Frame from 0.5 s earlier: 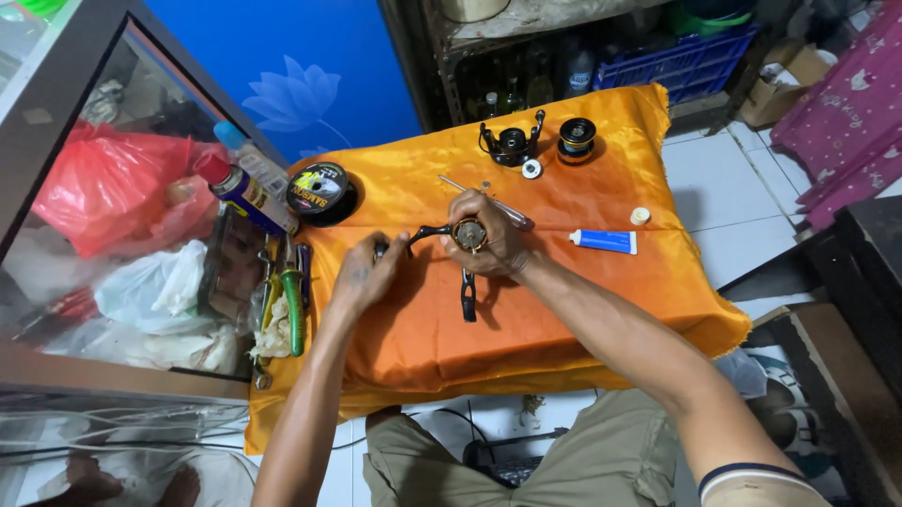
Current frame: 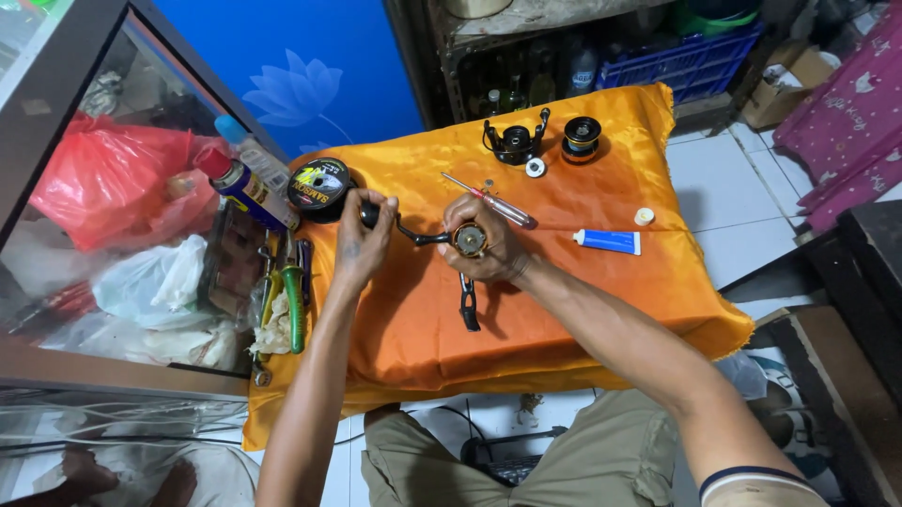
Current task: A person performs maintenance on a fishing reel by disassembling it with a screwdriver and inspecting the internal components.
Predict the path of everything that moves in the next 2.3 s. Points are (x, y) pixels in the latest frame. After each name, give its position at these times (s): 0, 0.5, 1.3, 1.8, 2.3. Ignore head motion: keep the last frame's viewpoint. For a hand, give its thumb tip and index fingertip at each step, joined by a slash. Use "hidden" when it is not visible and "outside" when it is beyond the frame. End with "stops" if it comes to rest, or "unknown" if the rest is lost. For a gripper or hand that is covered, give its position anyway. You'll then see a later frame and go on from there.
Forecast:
black fishing reel body with crank handle: (467, 246) (461, 250) (473, 245) (467, 250) (486, 213)
left hand: (393, 199)/(384, 201) (373, 174)/(364, 204) (413, 201)/(402, 218) (367, 176)/(373, 168) (411, 232)/(403, 246)
right hand: (440, 245)/(451, 230) (434, 251)/(441, 237) (448, 239)/(458, 230) (438, 253)/(448, 239) (464, 202)/(477, 192)

